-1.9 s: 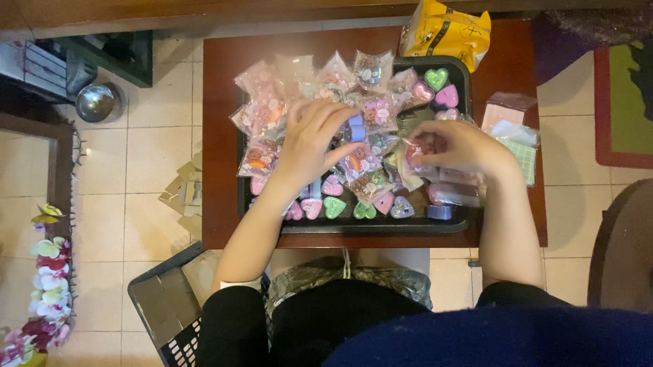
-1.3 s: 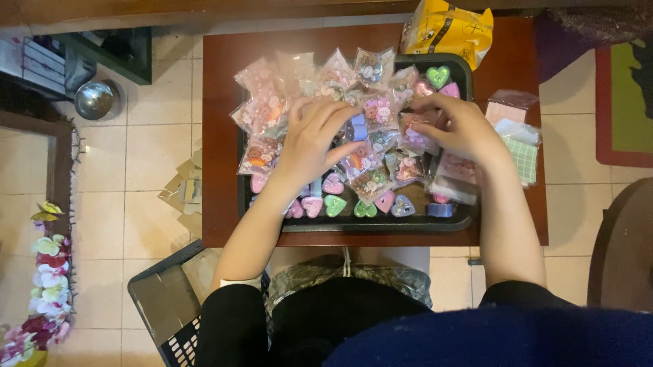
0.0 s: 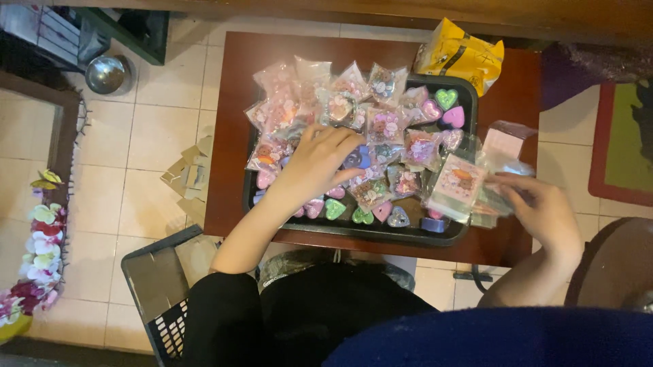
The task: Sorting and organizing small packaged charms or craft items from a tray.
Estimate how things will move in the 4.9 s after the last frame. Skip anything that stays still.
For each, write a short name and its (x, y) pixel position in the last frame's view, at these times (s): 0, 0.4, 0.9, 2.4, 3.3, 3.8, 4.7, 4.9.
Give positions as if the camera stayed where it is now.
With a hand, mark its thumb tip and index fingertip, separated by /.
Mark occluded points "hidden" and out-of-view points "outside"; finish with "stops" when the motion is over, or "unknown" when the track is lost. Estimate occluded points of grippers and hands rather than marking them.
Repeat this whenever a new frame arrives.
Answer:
purple heart-shaped box: (357, 158) (487, 196) (491, 192) (318, 119) (344, 111) (325, 118) (267, 127) (268, 125)
small blue printed plastic bag: (507, 170) (499, 191) (505, 179) (324, 127) (308, 132) (268, 129) (246, 142) (245, 142)
left hand: (358, 176)/(362, 141) (495, 217)/(487, 192) (493, 205)/(493, 173) (318, 128)/(318, 104) (306, 128)/(278, 73) (279, 135)/(276, 112) (254, 141)/(254, 118) (256, 142)/(256, 120)
right hand: (501, 191)/(496, 178) (505, 175)/(512, 179) (523, 148)/(526, 151) (336, 140)/(336, 116) (346, 128)/(352, 103) (331, 137)/(330, 105) (278, 139)/(259, 108) (278, 139)/(264, 108)

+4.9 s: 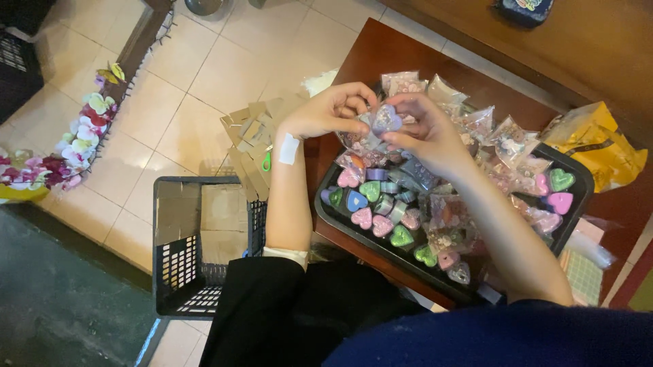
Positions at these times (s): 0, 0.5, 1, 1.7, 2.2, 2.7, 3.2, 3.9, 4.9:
purple heart-shaped box: (386, 120) (382, 121) (382, 122) (396, 119) (397, 102) (390, 101) (382, 106) (384, 111) hidden
small blue printed plastic bag: (359, 128) (356, 129) (350, 135) (366, 118) (368, 116) (366, 109) (369, 111) (382, 110) (398, 95)
left hand: (365, 132)/(374, 110) (364, 132)/(374, 108) (366, 124)/(378, 96) (386, 108)/(395, 79) (380, 98)/(381, 73) (378, 90)/(379, 69) (380, 95)/(382, 74) (381, 95)/(385, 78) (378, 78)/(379, 64)
right hand: (389, 138)/(390, 102) (387, 137)/(379, 105) (396, 128)/(392, 103) (411, 129)/(413, 103) (414, 111)/(418, 88) (404, 115)/(411, 94) (396, 120)/(397, 100) (408, 101)/(411, 93) (423, 94)/(428, 90)

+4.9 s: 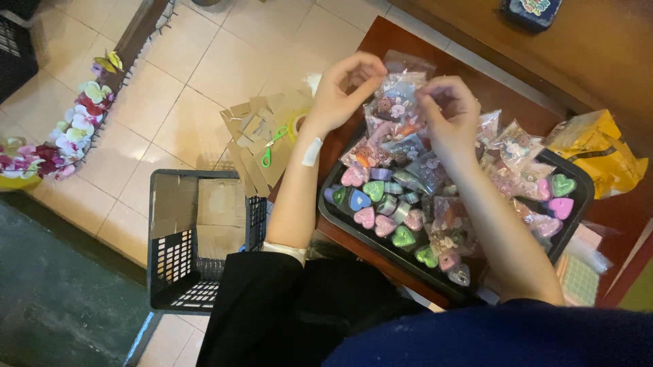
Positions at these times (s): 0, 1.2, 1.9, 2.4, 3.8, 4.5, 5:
small blue printed plastic bag: (397, 97) (393, 108) (398, 108) (395, 100) (447, 132) (478, 167) (478, 171)
left hand: (378, 79)/(379, 65) (378, 91)/(382, 84) (380, 91)/(383, 85) (381, 87)/(382, 80) (430, 117)/(431, 112) (456, 153)/(475, 133) (459, 161)/(469, 143)
right hand: (422, 96)/(427, 93) (413, 98)/(416, 91) (413, 95)/(418, 92) (413, 96)/(413, 84) (462, 136)/(470, 124) (490, 170)/(498, 158) (487, 169)/(494, 159)

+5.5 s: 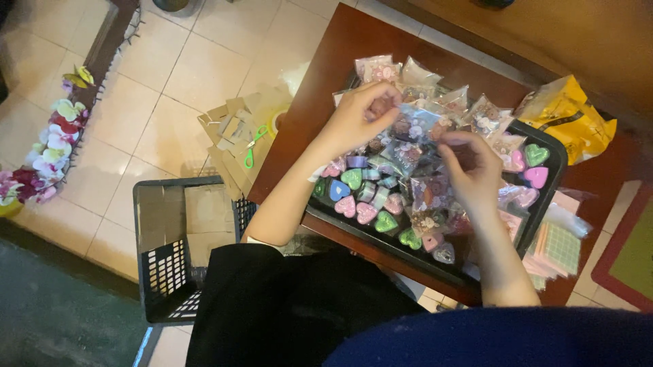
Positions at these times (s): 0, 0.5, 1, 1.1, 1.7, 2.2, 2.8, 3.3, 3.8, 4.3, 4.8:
small blue printed plastic bag: (416, 123) (400, 136) (393, 139) (395, 139) (399, 108) (398, 116) (405, 121) stops
left hand: (398, 114)/(399, 105) (385, 122)/(384, 113) (382, 140)/(381, 116) (385, 141)/(384, 115) (383, 92)/(380, 79) (388, 108)/(387, 97) (398, 122)/(391, 76) (399, 130)/(395, 81) (396, 123)/(391, 81) (389, 132)/(385, 76) (347, 171)/(353, 156)
right hand: (442, 147)/(446, 137) (410, 148)/(419, 140) (403, 154)/(412, 145) (407, 153)/(414, 144) (425, 148)/(429, 141) (425, 149)/(426, 143) (424, 149)/(428, 143) (429, 148)/(430, 142) (427, 149)/(429, 144) (429, 150)/(430, 145) (441, 191)/(442, 177)

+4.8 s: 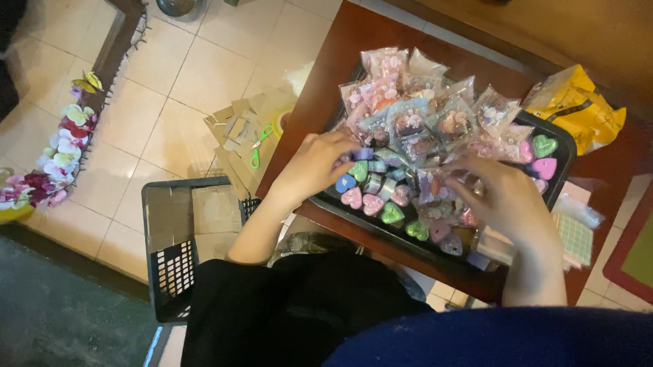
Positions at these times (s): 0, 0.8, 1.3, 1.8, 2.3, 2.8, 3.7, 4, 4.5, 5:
purple heart-shaped box: (362, 154) (357, 156) (400, 121) (413, 118) (413, 120) (414, 120) (435, 160) (446, 168) (461, 177) (473, 188)
crumpled off-white wipe: hidden hidden hidden hidden hidden hidden (450, 179) (444, 182) (453, 183) (465, 183)
left hand: (351, 167)/(357, 152) (354, 166)/(361, 151) (406, 133)/(400, 105) (414, 132)/(415, 100) (416, 138)/(419, 107) (415, 134)/(418, 103) (432, 178)/(436, 146) (437, 193)/(447, 158) (440, 184)/(471, 160) (452, 202)/(478, 177)
right hand: (446, 183)/(446, 170) (480, 198)/(483, 179) (526, 206)/(534, 191) (529, 215)/(544, 197) (473, 190)/(487, 177) (467, 196)/(486, 183) (465, 155)/(475, 147) (462, 161)/(453, 156) (451, 187)/(458, 154) (460, 184)/(460, 171)

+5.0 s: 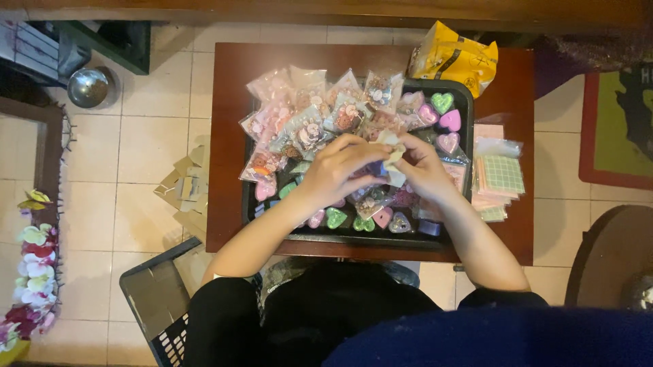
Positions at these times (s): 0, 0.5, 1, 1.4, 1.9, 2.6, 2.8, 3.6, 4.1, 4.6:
purple heart-shaped box: (377, 167) (371, 161) (372, 160) (377, 162) (380, 161) (379, 162) (374, 166) (322, 136) (237, 158) (245, 177)
crumpled off-white wipe: (393, 159) (386, 164) (388, 157) (390, 161) (393, 154) (397, 155) (393, 164) (416, 125) (269, 173) (262, 165)
left hand: (378, 184)/(385, 154) (371, 171)/(378, 147) (376, 171)/(379, 147) (379, 174)/(375, 149) (382, 177)/(377, 152) (379, 178)/(377, 151) (375, 180)/(376, 154) (331, 154)/(324, 111) (253, 169)/(223, 143) (256, 184)/(230, 164)
right hand: (389, 162)/(385, 149) (383, 165)/(375, 145) (384, 160)/(383, 143) (387, 161)/(379, 139) (393, 155)/(384, 154) (393, 155)/(384, 151) (387, 168)/(384, 152) (425, 135)/(422, 118) (281, 167)/(271, 155) (280, 164)/(277, 156)

